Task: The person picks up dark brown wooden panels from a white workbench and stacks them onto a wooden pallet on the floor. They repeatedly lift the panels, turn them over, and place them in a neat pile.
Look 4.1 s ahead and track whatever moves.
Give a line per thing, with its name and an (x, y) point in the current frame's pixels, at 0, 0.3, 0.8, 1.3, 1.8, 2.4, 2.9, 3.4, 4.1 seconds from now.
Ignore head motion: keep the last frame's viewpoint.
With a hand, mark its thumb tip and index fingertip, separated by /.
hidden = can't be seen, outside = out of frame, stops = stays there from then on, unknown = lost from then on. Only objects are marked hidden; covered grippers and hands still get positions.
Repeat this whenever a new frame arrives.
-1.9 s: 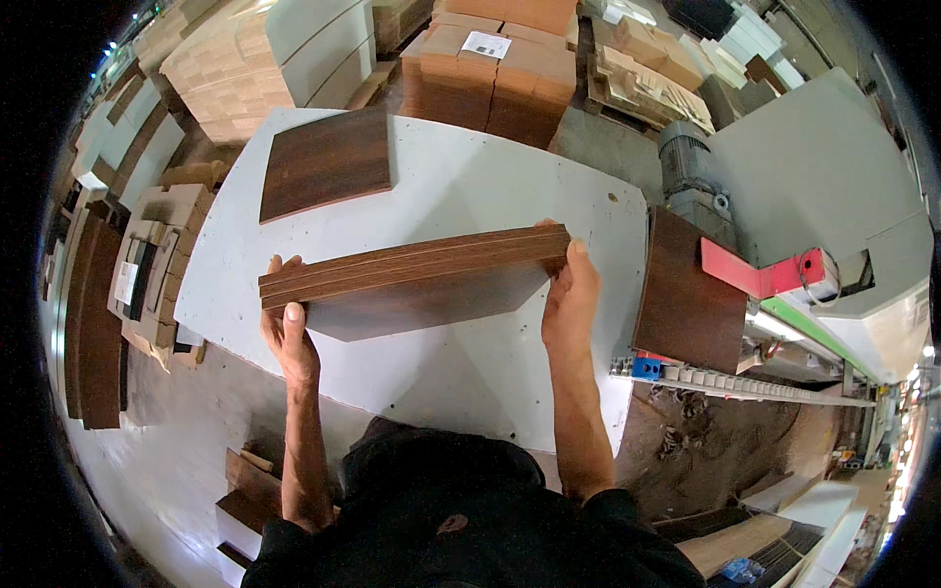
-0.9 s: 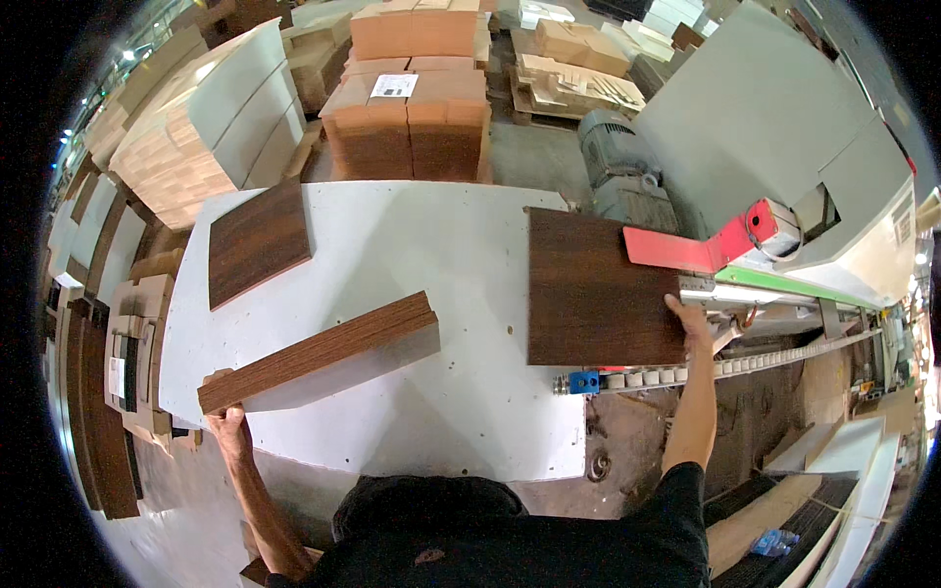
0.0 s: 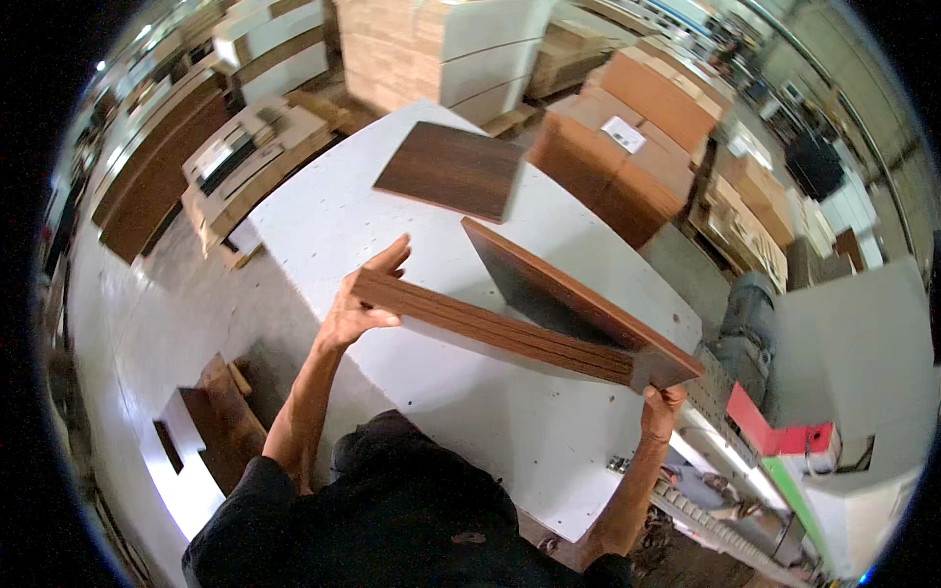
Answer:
stack of dark brown wooden panels: (493, 332) (495, 333) (500, 292) (498, 285) (504, 294) (509, 300) (517, 311) (476, 303) (490, 309)
dark brown wooden panel: (576, 304) (511, 308) hidden hidden hidden hidden hidden hidden hidden
dark brown wooden panel: hidden hidden hidden (783, 485) (783, 485) (783, 485) (783, 485) (698, 426) (692, 325)
left hand: (402, 327)/(400, 244) (406, 319)/(409, 254) (430, 261)/(419, 214) (437, 239)/(424, 215) (423, 254)/(410, 231) (393, 264)/(384, 232) (399, 276)/(391, 220) (380, 278)/(369, 257) (397, 289)/(388, 269)
right hand: (649, 390)/(655, 385) (621, 365)/(609, 347) (621, 350)/(624, 319) (580, 297)/(634, 265) (553, 305)/(588, 258) (646, 316)/(626, 312) (652, 347)/(632, 334) (724, 456)/(730, 467) (726, 401)/(717, 403)

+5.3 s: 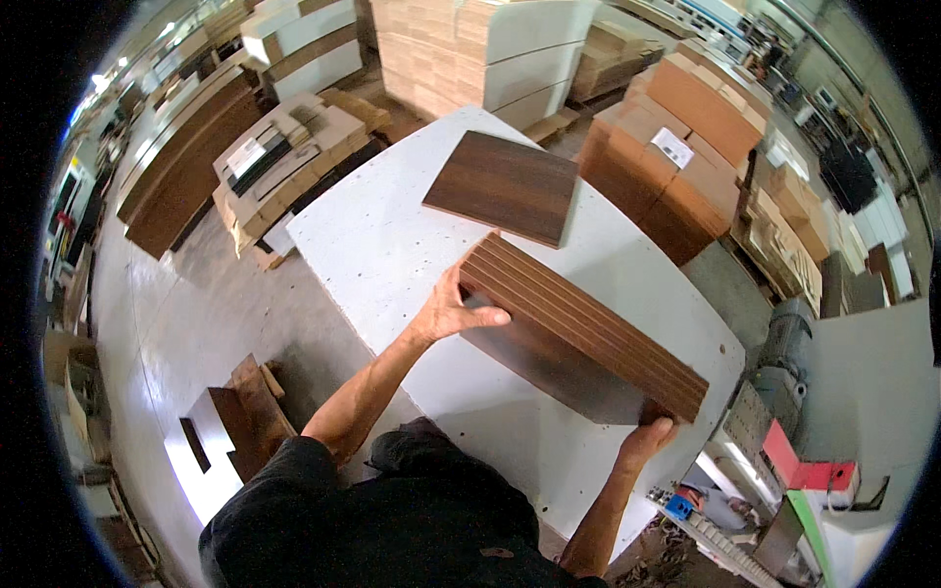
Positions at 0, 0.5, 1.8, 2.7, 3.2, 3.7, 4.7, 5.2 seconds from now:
stack of dark brown wooden panels: (573, 332) (577, 342) (160, 443) (136, 397) (152, 422) (174, 441) (182, 454) (188, 452)
left hand: (508, 323)/(491, 236) (503, 344)/(497, 265) (203, 419)/(220, 427) (178, 414)/(199, 428) (185, 426)/(211, 442) (204, 444)/(221, 459) (216, 434)/(229, 433) (214, 437)/(232, 439)
right hand: (666, 415)/(675, 388) (651, 421)/(668, 397) (227, 329)/(259, 309) (170, 344)/(185, 340) (172, 375)/(185, 373) (187, 403)/(198, 399) (184, 414)/(196, 411) (192, 405)/(204, 404)

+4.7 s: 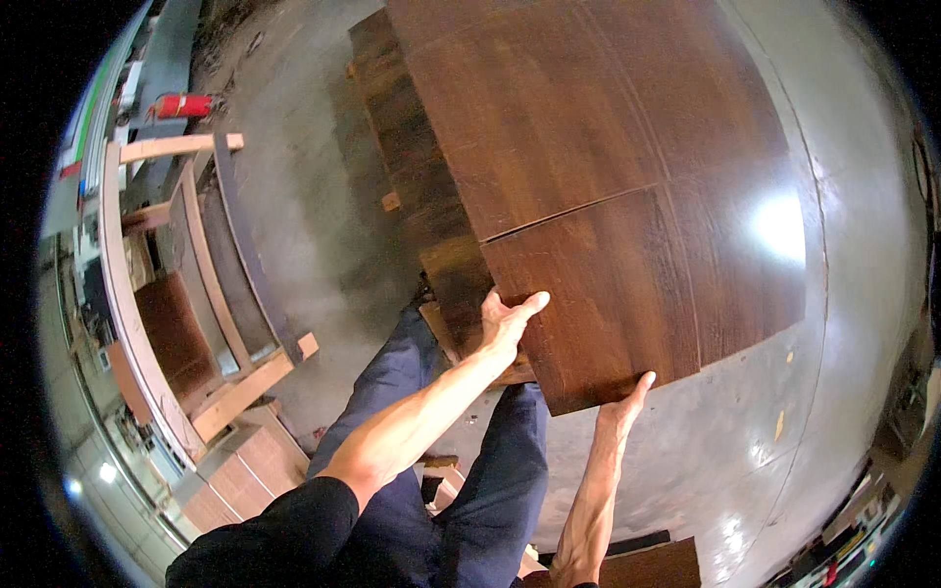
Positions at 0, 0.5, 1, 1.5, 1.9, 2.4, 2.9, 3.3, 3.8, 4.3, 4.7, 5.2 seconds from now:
stack of dark brown wooden panels: (591, 301) (527, 302) (457, 313) (457, 313) hidden hidden hidden hidden hidden hidden hidden hidden
left hand: (546, 296)/(520, 285) (550, 293)/(517, 270) (480, 355)/(477, 328) (252, 393)/(254, 391) (195, 323)/(205, 321) (96, 278)/(102, 277) (85, 223)/(88, 219) (85, 204)/(91, 199) (73, 278)/(78, 277) (69, 316)/(68, 328) (68, 319)/(67, 331) (108, 309)/(115, 310)
right hand: (658, 375)/(640, 359) (618, 385)/(601, 364) (565, 433)/(559, 440) (332, 316)/(360, 310) (283, 234)/(301, 234) (120, 132)/(128, 130) (103, 188)/(112, 183) (93, 194)/(100, 191) unknown

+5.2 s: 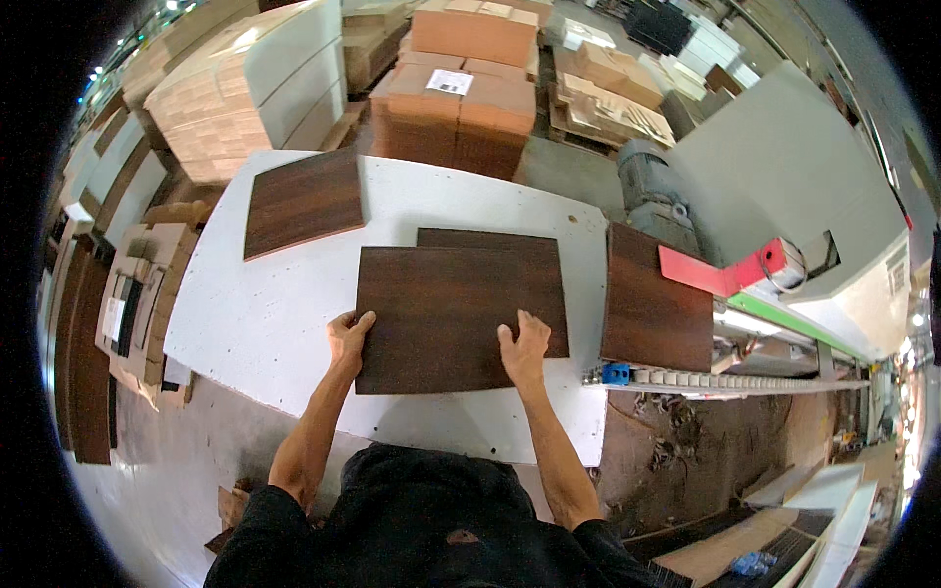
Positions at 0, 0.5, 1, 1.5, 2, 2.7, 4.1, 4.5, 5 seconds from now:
dark brown wooden panel: (438, 319) (522, 265) (522, 265) (522, 265) (522, 265) hidden hidden hidden hidden
dark brown wooden panel: (657, 301) (658, 306) (594, 288) (546, 321) (556, 360) (494, 274) (518, 287) (518, 287) hidden
dark brown wooden panel: hidden hidden hidden hidden (800, 354) (800, 354) (800, 354) (653, 297) (563, 290)
left hand: (372, 313)/(370, 313) (486, 298)/(475, 279) (559, 286)/(548, 281) (459, 314)/(451, 293) (448, 331)/(452, 318) (412, 298)/(393, 273) (399, 322)/(386, 299) (536, 291)/(518, 283) (438, 297)/(432, 298)
right hand: (505, 328)/(522, 312) (703, 337)/(715, 340) (665, 325)/(665, 344) (645, 292)/(630, 286) (655, 273)/(632, 271) (590, 306)/(578, 309) (659, 311)/(665, 310) (681, 311)/(684, 322) (574, 322)/(588, 317)

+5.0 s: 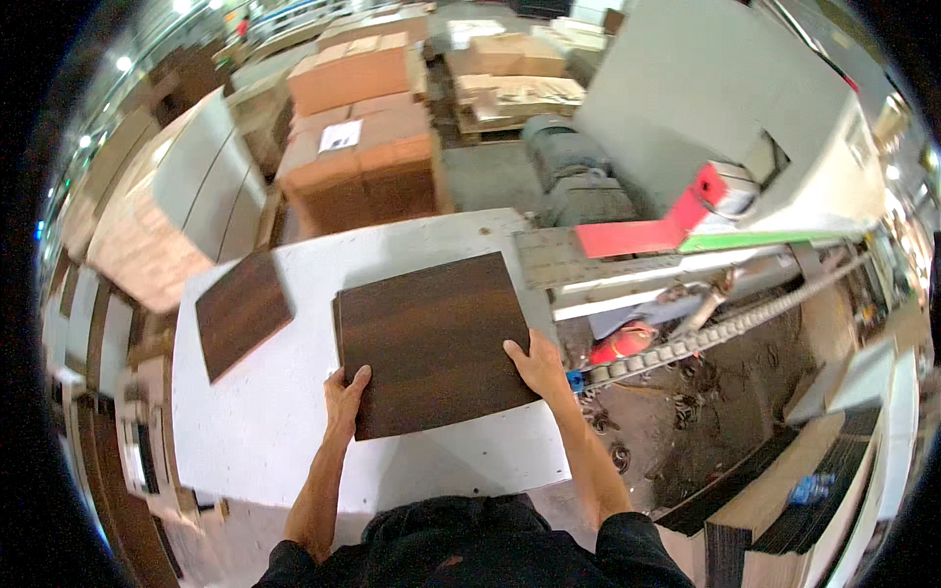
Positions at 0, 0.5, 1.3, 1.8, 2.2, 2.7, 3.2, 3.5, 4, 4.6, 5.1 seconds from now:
dark brown wooden panel: (434, 345) (411, 352) (414, 392) (383, 391) (378, 385) (396, 372) (396, 372) (396, 372) hidden hidden hidden
dark brown wooden panel: hidden hidden (763, 276) (763, 276) (763, 276) (763, 276) (626, 281) (530, 297) (394, 376) hidden hidden
stack of dark brown wooden panels: hidden hidden hidden hidden hidden hidden hidden hidden hidden (352, 488) (333, 484)
left hand: (365, 368)/(365, 369) (355, 373)/(344, 361) (354, 406)/(343, 398) (375, 474)/(338, 428) (374, 460)/(340, 419) (351, 453)/(332, 434) (481, 374)/(469, 357) (486, 338)/(475, 334) (358, 400)/(325, 391) (329, 526)/(328, 526) (323, 536)/(306, 529)
right hand: (506, 343)/(523, 329) (471, 352)/(499, 347) (467, 373)/(496, 365) (491, 456)/(515, 397) (496, 423)/(510, 378) (565, 369)/(572, 347) (678, 280)/(689, 283) (616, 297)/(628, 303) (475, 359)/(497, 331) (387, 452)/(402, 415) (353, 415)/(365, 390)

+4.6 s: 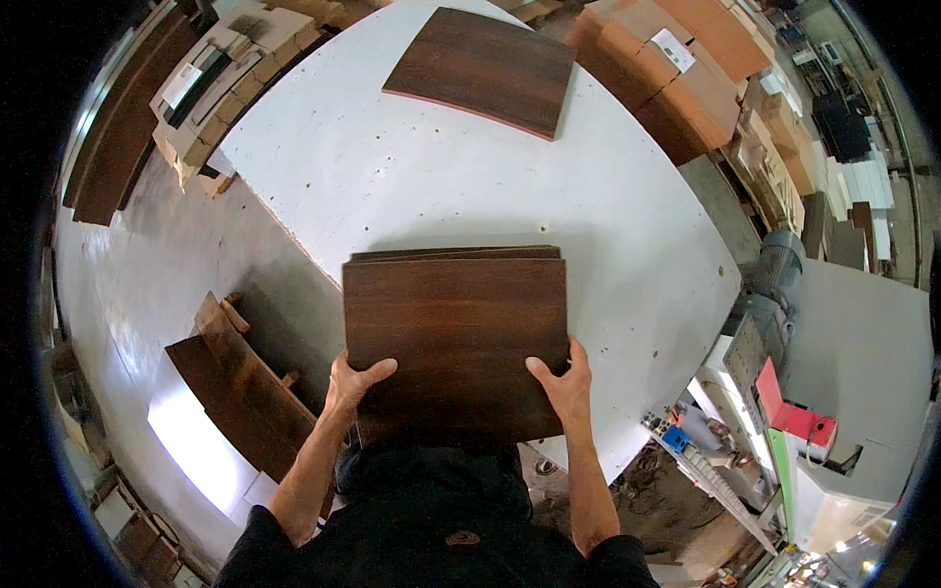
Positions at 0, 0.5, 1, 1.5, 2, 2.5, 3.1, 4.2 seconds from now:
stack of dark brown wooden panels: (456, 347) (464, 342) (533, 296) (542, 277) (502, 310) (429, 471) (348, 564) (294, 557)
left hand: (397, 365)/(370, 343) (403, 390)/(364, 345) (452, 360)/(369, 274) (459, 348)/(393, 268) (474, 391)/(401, 338) (403, 510)/(385, 487) outside/(355, 584) (308, 576)/(317, 571)
right hand: (533, 357)/(565, 333) (569, 315)/(573, 288) (632, 317)/(635, 283) (625, 294)/(626, 260) (586, 323)/(595, 274) (499, 457)/(530, 411) (339, 535)/(349, 511) (270, 543)/(271, 525)

